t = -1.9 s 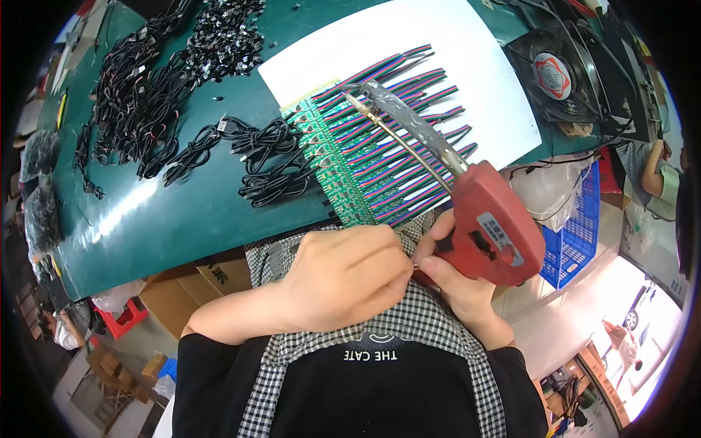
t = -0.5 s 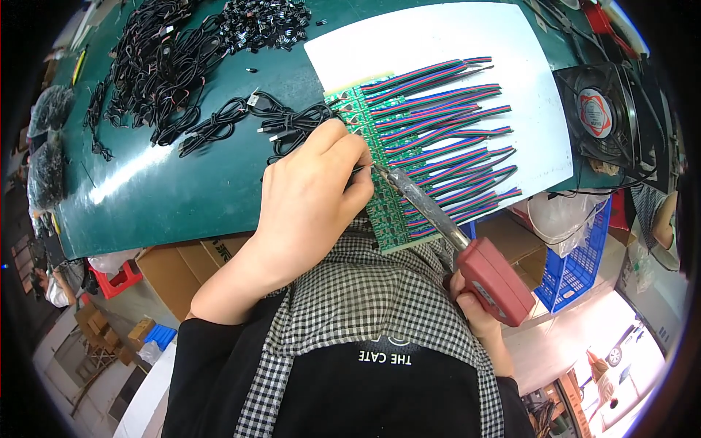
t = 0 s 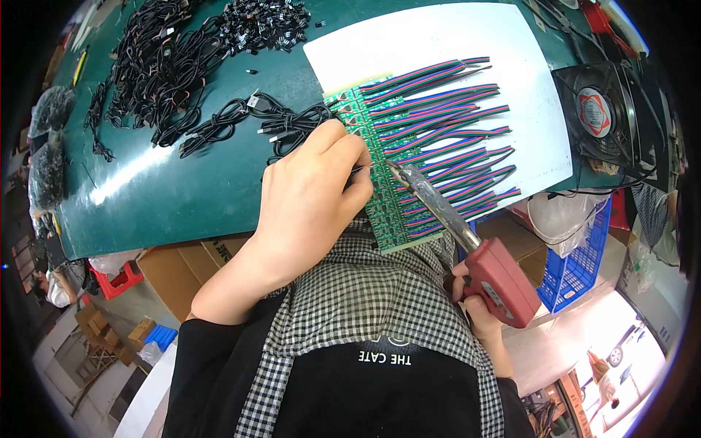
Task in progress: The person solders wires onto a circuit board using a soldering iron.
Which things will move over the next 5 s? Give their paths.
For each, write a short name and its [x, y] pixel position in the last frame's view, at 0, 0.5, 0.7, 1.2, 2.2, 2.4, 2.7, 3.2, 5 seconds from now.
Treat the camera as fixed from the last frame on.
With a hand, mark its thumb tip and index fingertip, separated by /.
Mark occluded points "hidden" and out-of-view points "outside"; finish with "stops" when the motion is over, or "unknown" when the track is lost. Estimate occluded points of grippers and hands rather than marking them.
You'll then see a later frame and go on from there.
red soldering gun: [485, 257] [483, 259] [498, 258] [502, 259] [481, 257] [476, 257] [496, 262] [514, 257] [487, 264]
coiled black USB cable: [353, 174] [352, 174] [351, 174] [346, 176] hidden hidden hidden hidden [294, 172]
coiled black USB cable: [215, 127] [215, 127] [215, 127] [215, 127] [215, 127] [215, 127] [215, 127] [215, 127] [354, 205]
left hand: [358, 172]/[354, 166] [358, 171]/[353, 167] [358, 170]/[353, 166] [355, 171]/[352, 161] [361, 173]/[358, 164] [361, 172]/[360, 164] [359, 171]/[358, 163] [340, 155]/[353, 136] [365, 195]/[361, 187]
right hand: [454, 302]/[466, 252] [437, 298]/[459, 257] [470, 304]/[475, 248] [477, 308]/[477, 251] [449, 304]/[468, 248] [445, 305]/[465, 251] [462, 310]/[476, 250] [488, 303]/[488, 256] [454, 309]/[467, 256]

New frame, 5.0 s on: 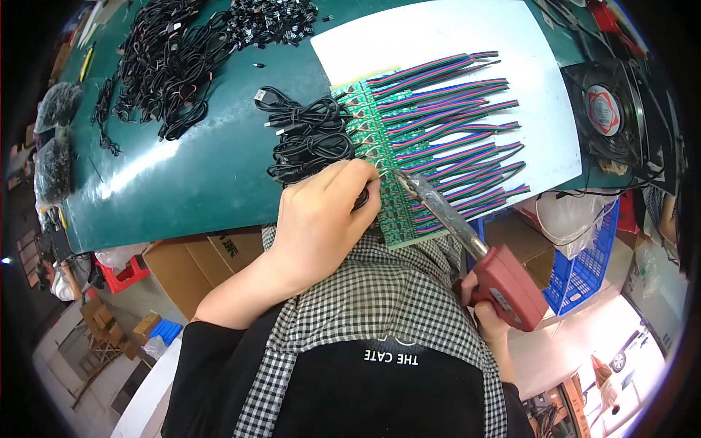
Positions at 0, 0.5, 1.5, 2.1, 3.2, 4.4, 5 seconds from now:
coiled black USB cable: [360, 199] [364, 199] hidden [364, 202] [367, 204] [361, 183] [361, 182]
left hand: [372, 189]/[368, 181] [372, 188]/[363, 187] [363, 187]/[366, 179] [368, 188]/[371, 181] [368, 191]/[371, 184] [365, 171]/[364, 164] [368, 172]/[365, 164]
right hand: [460, 308]/[474, 254] [448, 307]/[468, 264] [456, 308]/[479, 257] [456, 310]/[469, 272] [456, 311]/[477, 266] [448, 302]/[463, 269] [462, 308]/[474, 258]

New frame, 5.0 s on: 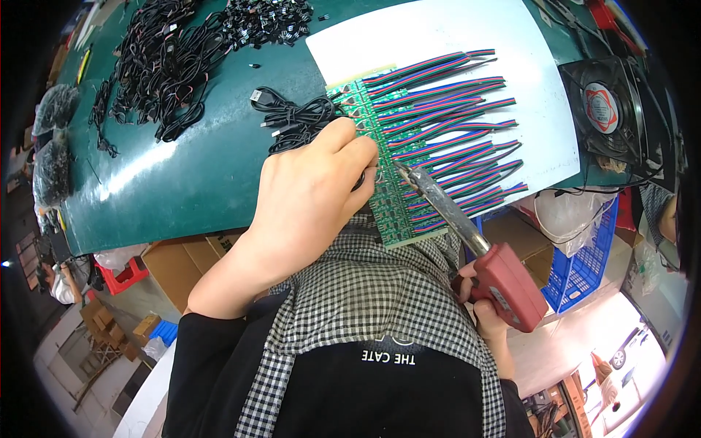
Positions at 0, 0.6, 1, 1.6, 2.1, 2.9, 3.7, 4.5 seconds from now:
red soldering gun: [495, 262] [483, 260] [491, 262] [493, 262] [489, 259] [494, 260] [560, 274] [602, 257]
coiled black USB cable: [358, 182] [361, 177] hidden hidden hidden hidden hidden [329, 166]
left hand: [365, 171]/[361, 163] [363, 171]/[359, 162] [361, 171]/[358, 162] [346, 172]/[354, 160] [337, 189]/[366, 170] [337, 186]/[365, 170] [337, 185]/[364, 168] [332, 164]/[331, 155]
right hand: [460, 307]/[473, 257] [448, 306]/[466, 262] [454, 306]/[473, 260] [454, 306]/[473, 259] [456, 307]/[472, 255] [454, 304]/[473, 256] [549, 320]/[551, 256] [608, 273]/[610, 247]

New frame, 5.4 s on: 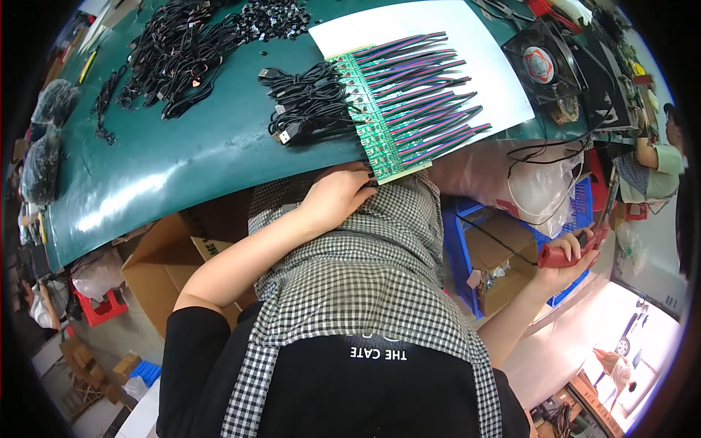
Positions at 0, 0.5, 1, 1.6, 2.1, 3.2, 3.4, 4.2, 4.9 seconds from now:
red soldering gun: [589, 243] [512, 202] [450, 175] [441, 158] [493, 183] [474, 248] [479, 249] [477, 249] [492, 233]
coiled black USB cable: hidden hidden [349, 209] [351, 210] [344, 159] [355, 155] [356, 154] [356, 153] [340, 156]
left hand: [371, 195]/[364, 184] [394, 240]/[398, 235] [393, 220]/[391, 221] [391, 214]/[388, 212] [362, 147]/[357, 141] [354, 149]/[354, 145] stops
right hand: [596, 255]/[593, 229] [442, 244]/[475, 205] [402, 228]/[430, 169] [401, 208]/[439, 145] [469, 235]/[471, 187] [455, 292]/[457, 258] [449, 292]/[454, 261] [446, 295]/[460, 250] [474, 280]/[474, 223]

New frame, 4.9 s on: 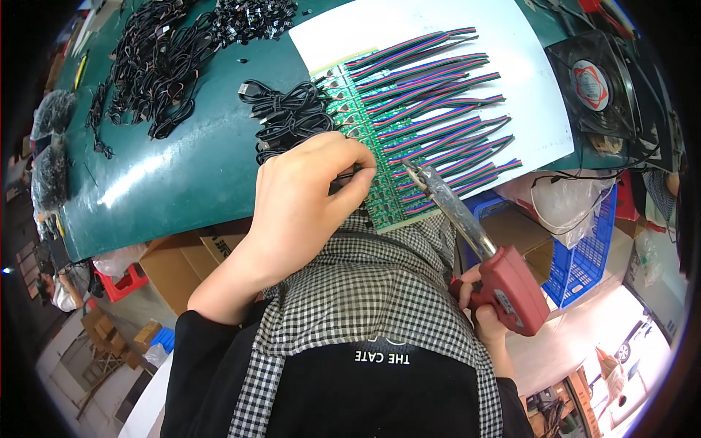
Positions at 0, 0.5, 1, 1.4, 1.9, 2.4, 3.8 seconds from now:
red soldering gun: [501, 265] [491, 267] [480, 266] [494, 267] [482, 268] [512, 268] [528, 211]
coiled black USB cable: [341, 181] [353, 185] [358, 184] hidden hidden hidden hidden
coiled black USB cable: [173, 116] [173, 116] [173, 116] [173, 116] [173, 116] [173, 116] [341, 210]
left hand: [359, 174]/[361, 166] [356, 177]/[359, 171] [359, 176]/[360, 169] [360, 175]/[360, 168] [361, 175]/[361, 171] [366, 176]/[363, 171] [365, 196]/[370, 189]
right hand: [471, 315]/[486, 245] [463, 316]/[470, 256] [449, 312]/[465, 264] [460, 310]/[471, 262] [449, 316]/[466, 266] [482, 316]/[473, 267] [440, 261]/[480, 216]

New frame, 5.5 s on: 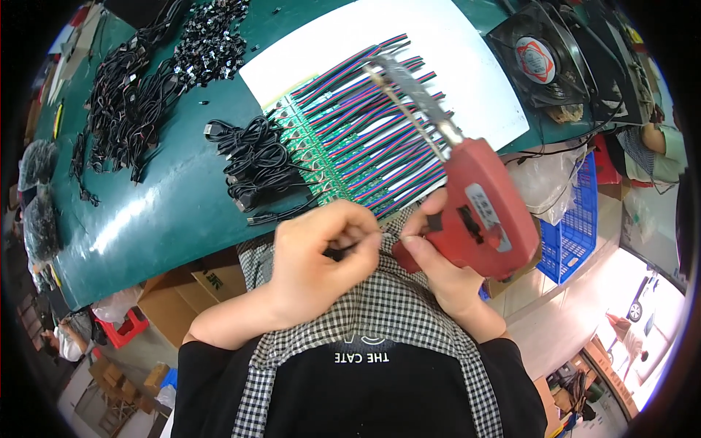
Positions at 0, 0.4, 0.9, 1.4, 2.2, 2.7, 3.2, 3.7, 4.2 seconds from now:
red soldering gun: [471, 166] [481, 238] [468, 261] [456, 264] [477, 257] [465, 262] [477, 262] [456, 266] [494, 270]
coiled black USB cable: [340, 251] [318, 210] [323, 207] [326, 207] [311, 213] hidden hidden hidden hidden
left hand: [373, 240]/[368, 230] [328, 199]/[320, 196] [327, 203]/[322, 196] [325, 202]/[326, 192] [325, 202]/[326, 192] [328, 206]/[331, 198] unknown
right hand: [407, 239]/[423, 197] [454, 294]/[462, 227] [442, 308]/[449, 267] [438, 310]/[447, 259] [450, 302]/[454, 253] [445, 309]/[451, 262] [448, 309]/[456, 257] [439, 311]/[450, 256] [467, 311]/[463, 272]

